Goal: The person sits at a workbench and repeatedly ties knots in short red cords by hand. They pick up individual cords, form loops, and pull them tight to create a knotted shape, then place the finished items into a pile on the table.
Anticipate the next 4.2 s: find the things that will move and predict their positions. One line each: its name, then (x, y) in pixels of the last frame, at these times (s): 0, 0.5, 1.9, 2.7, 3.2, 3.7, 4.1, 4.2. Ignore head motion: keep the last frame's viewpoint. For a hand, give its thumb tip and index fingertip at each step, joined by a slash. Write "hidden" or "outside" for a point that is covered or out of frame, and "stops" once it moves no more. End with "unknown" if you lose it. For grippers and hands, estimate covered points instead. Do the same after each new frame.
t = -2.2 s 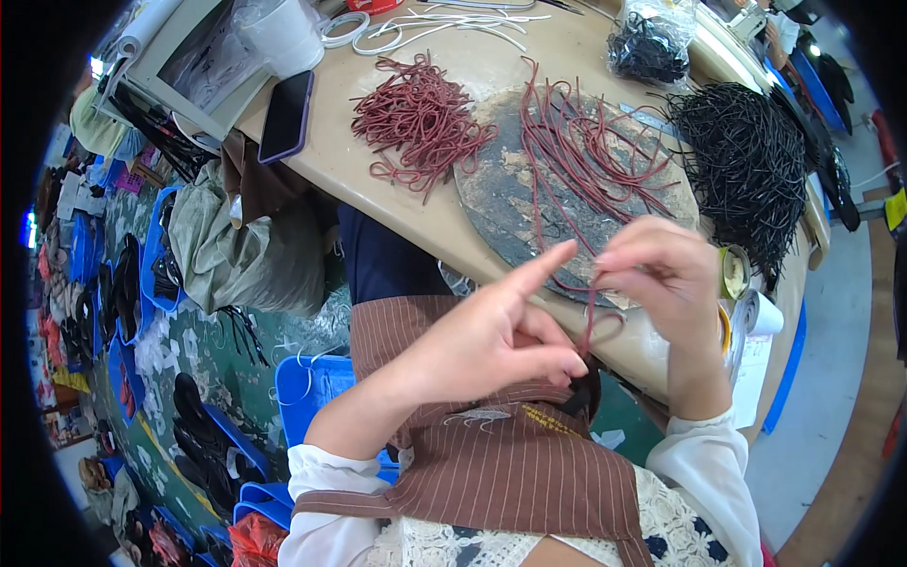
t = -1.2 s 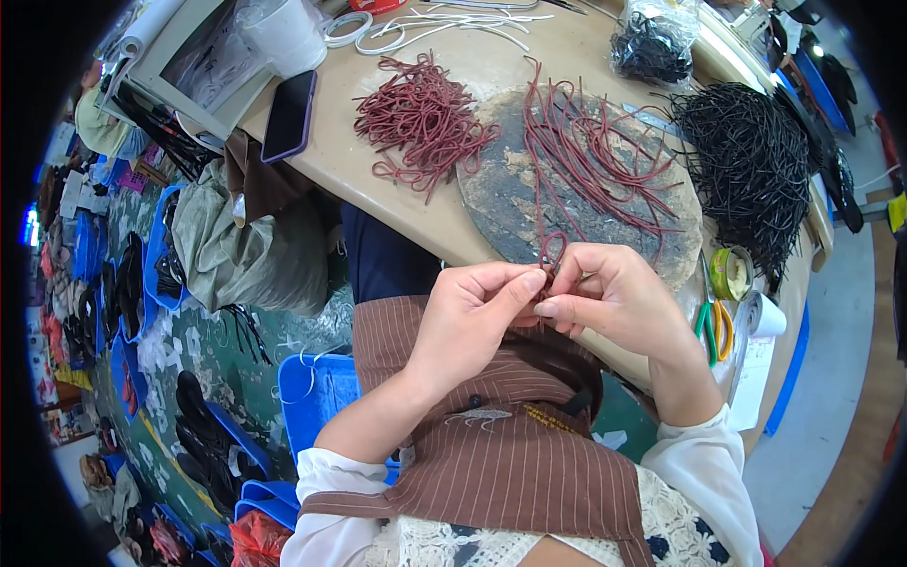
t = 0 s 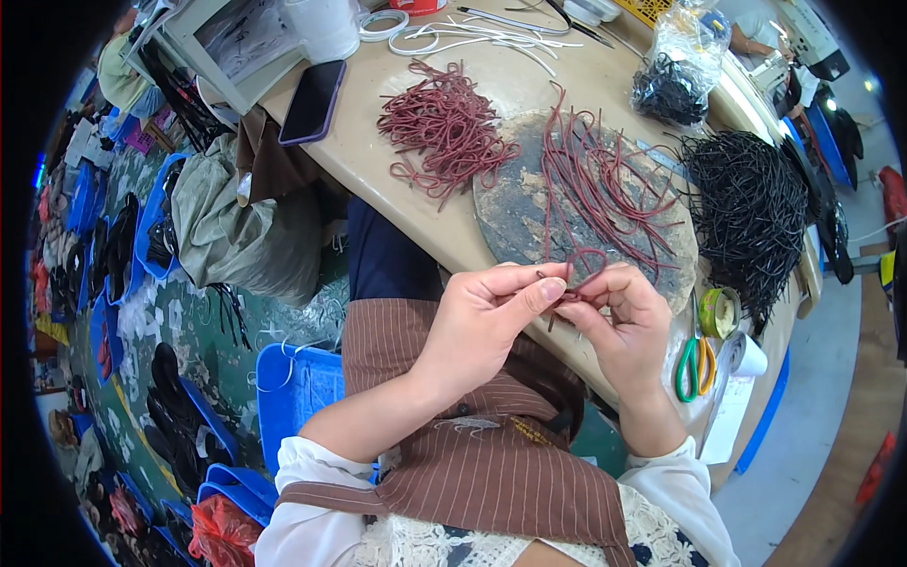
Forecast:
short red cord: (571, 293) (567, 301) (594, 313) (590, 307) (591, 291) hidden hidden hidden
short red cord: (547, 223) (547, 223) (547, 223) (547, 223) (547, 223) (547, 223) (550, 273) (566, 283)
left hand: (551, 285)/(563, 272) (535, 273)/(545, 275) (585, 301)/(598, 303) (584, 295)/(593, 301) (580, 287)/(589, 290) (475, 130)/(476, 114) (532, 269)/(544, 257) (538, 270)/(555, 262)
right hand: (563, 306)/(584, 288) (579, 323)/(571, 316) (648, 288)/(625, 287) (641, 288)/(618, 284) (621, 280)/(608, 274) (564, 300)/(579, 278) (565, 292)/(575, 285) (585, 307)/(584, 301)

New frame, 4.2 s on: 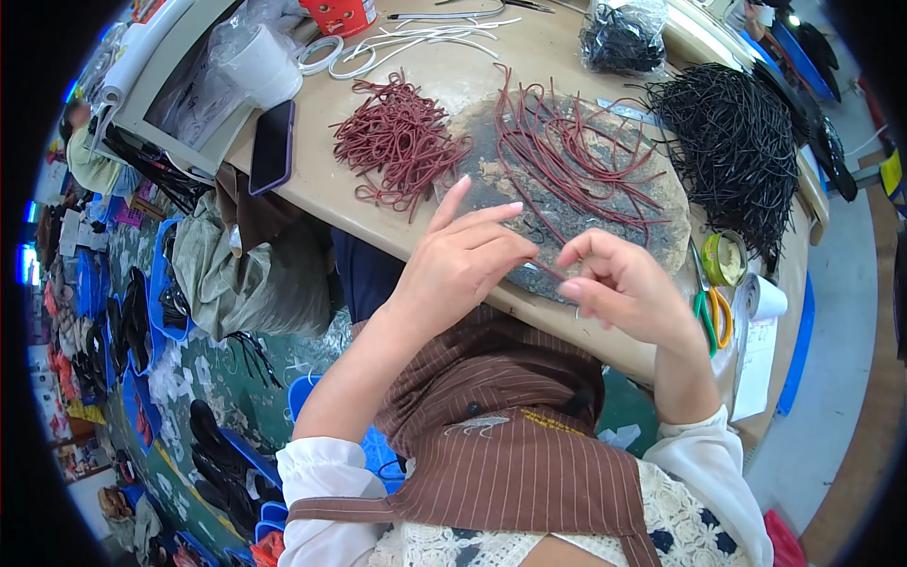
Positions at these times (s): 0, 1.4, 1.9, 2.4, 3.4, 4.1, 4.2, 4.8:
short red cord: (544, 266) (532, 275) (514, 300) (543, 280) (550, 280) (531, 274) (530, 279) (539, 272)
left hand: (513, 260)/(527, 248) (537, 250)/(549, 242) (502, 272)/(516, 265) (533, 279)/(548, 269) (547, 287)/(551, 264) (514, 276)/(536, 271) (513, 278)/(539, 275) (515, 259)/(533, 254)
right hand: (567, 288)/(567, 281) (539, 238)/(531, 226) (565, 295)/(561, 281) (566, 283)/(566, 276) (577, 320)/(566, 301) (535, 294)/(550, 287) (532, 299)/(554, 285) (542, 286)/(559, 269)

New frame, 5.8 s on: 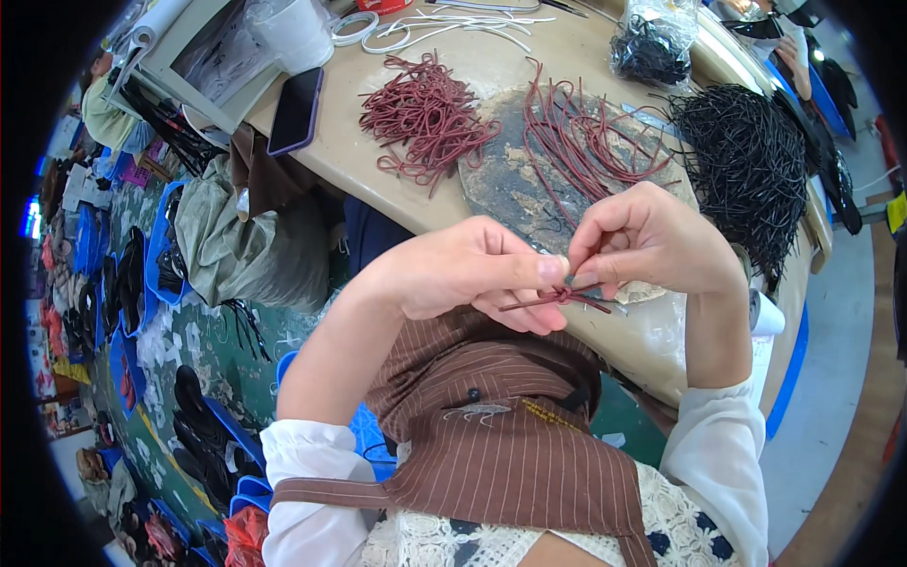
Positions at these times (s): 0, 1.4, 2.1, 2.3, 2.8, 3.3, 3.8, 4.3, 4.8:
short red cord: (564, 293) (570, 258) (569, 254) (560, 244) hidden hidden hidden hidden hidden
short red cord: (554, 200) (554, 200) (554, 200) (554, 200) (535, 161) (602, 295) (547, 259) (539, 256) (544, 250)
left hand: (545, 260)/(555, 294) (557, 261)/(561, 266) (540, 248)/(546, 253) (531, 236)/(534, 239) (511, 191)/(533, 162) (569, 274)/(590, 255) (539, 251)/(551, 253) (532, 233)/(541, 229) (537, 258)/(551, 255)
right hand: (586, 275)/(584, 272) (595, 249)/(585, 242) (575, 257)/(587, 226) (566, 246)/(573, 214) (532, 170)/(543, 165) (621, 339)/(616, 339) (561, 246)/(557, 240) (535, 256)/(532, 218) (568, 242)/(571, 229)

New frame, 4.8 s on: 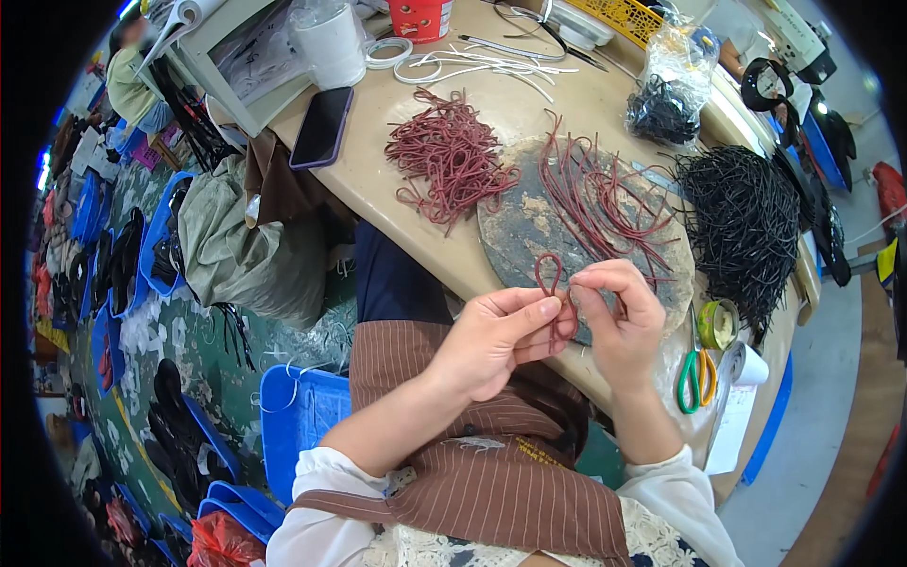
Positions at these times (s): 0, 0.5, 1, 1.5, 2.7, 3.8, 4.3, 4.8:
short red cord: (556, 299) (560, 312) (565, 320) (551, 304) (568, 317) (558, 312) (577, 311) (588, 328)
left hand: (548, 306)/(561, 304) (554, 325)/(532, 264) (561, 338)/(527, 237) (546, 308)/(553, 297) (544, 317)/(563, 321) (514, 277)/(537, 286) (583, 300)/(586, 310) (591, 321)/(592, 334)
right hand: (578, 293)/(583, 282) (616, 309)/(625, 301) (582, 344)/(584, 330) (552, 335)/(559, 323) (552, 332)/(584, 310) (583, 316)/(571, 311) (621, 274)/(600, 273) (623, 308)/(607, 308)

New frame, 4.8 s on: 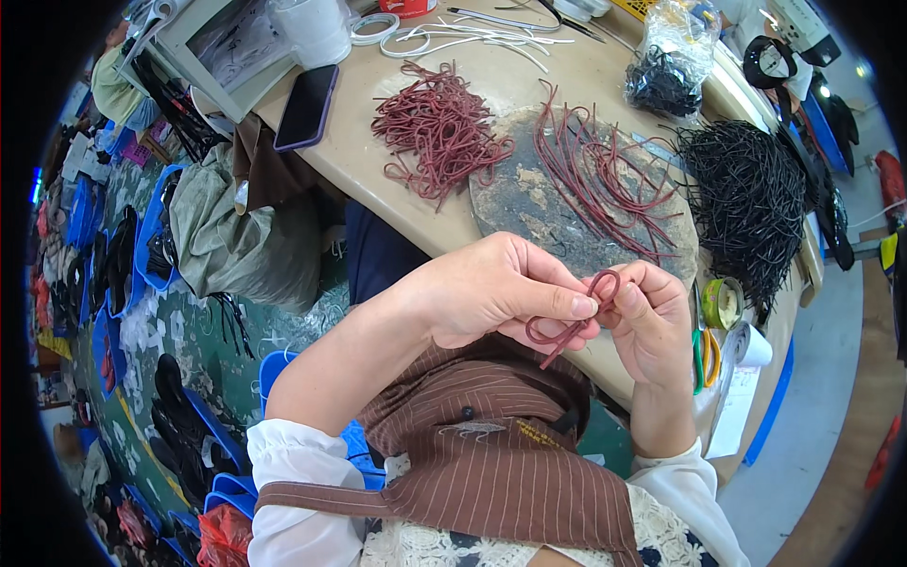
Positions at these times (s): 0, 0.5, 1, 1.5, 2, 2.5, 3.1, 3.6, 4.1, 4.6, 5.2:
short red cord: hidden hidden hidden (546, 176) (613, 296) (554, 306) (564, 284) (556, 292) (537, 303) (556, 307) (559, 305)
left hand: (590, 300)/(592, 314) (580, 309)/(579, 321) (567, 297)/(569, 305) (524, 224)/(529, 205) (582, 284)/(619, 262) (541, 304)/(568, 269) (554, 286)/(564, 279) (558, 280)/(566, 281) (529, 278)/(543, 278) (556, 318)/(548, 258) (544, 318)/(548, 267)
right hand: (625, 285)/(608, 285) (607, 298)/(593, 293) (598, 289)/(587, 280) (559, 184)/(571, 175) (634, 318)/(634, 300) (569, 329)/(559, 344) (585, 279)/(569, 270) (571, 265)/(573, 240) (593, 307)/(589, 301) (622, 283)/(625, 272) (586, 347)/(577, 328)

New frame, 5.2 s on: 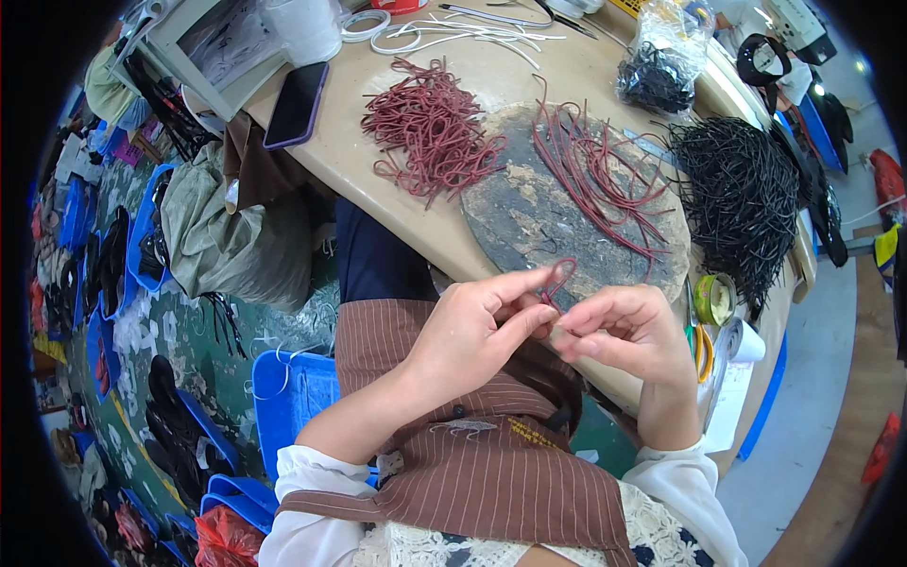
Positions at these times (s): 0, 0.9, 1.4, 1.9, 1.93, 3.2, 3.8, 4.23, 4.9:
short red cord: (551, 302) (532, 290) (540, 282) (545, 283) (546, 283) (584, 300) (580, 308) (576, 285) (562, 275)
left hand: (537, 315)/(540, 264) (518, 287)/(538, 291) (523, 268)/(549, 278) (519, 256)/(532, 263) (517, 256)/(531, 263) (584, 290)/(591, 305) (580, 311)/(578, 327) (553, 279)/(561, 275) (535, 263)/(542, 256)
right hand: (579, 344)/(570, 326) (539, 309)/(560, 302) (535, 298)/(562, 277) (562, 291)/(551, 289) (563, 292)/(550, 289) (623, 283)/(611, 276) (606, 299)/(595, 293) (610, 284)/(603, 277) (559, 283)/(583, 248)

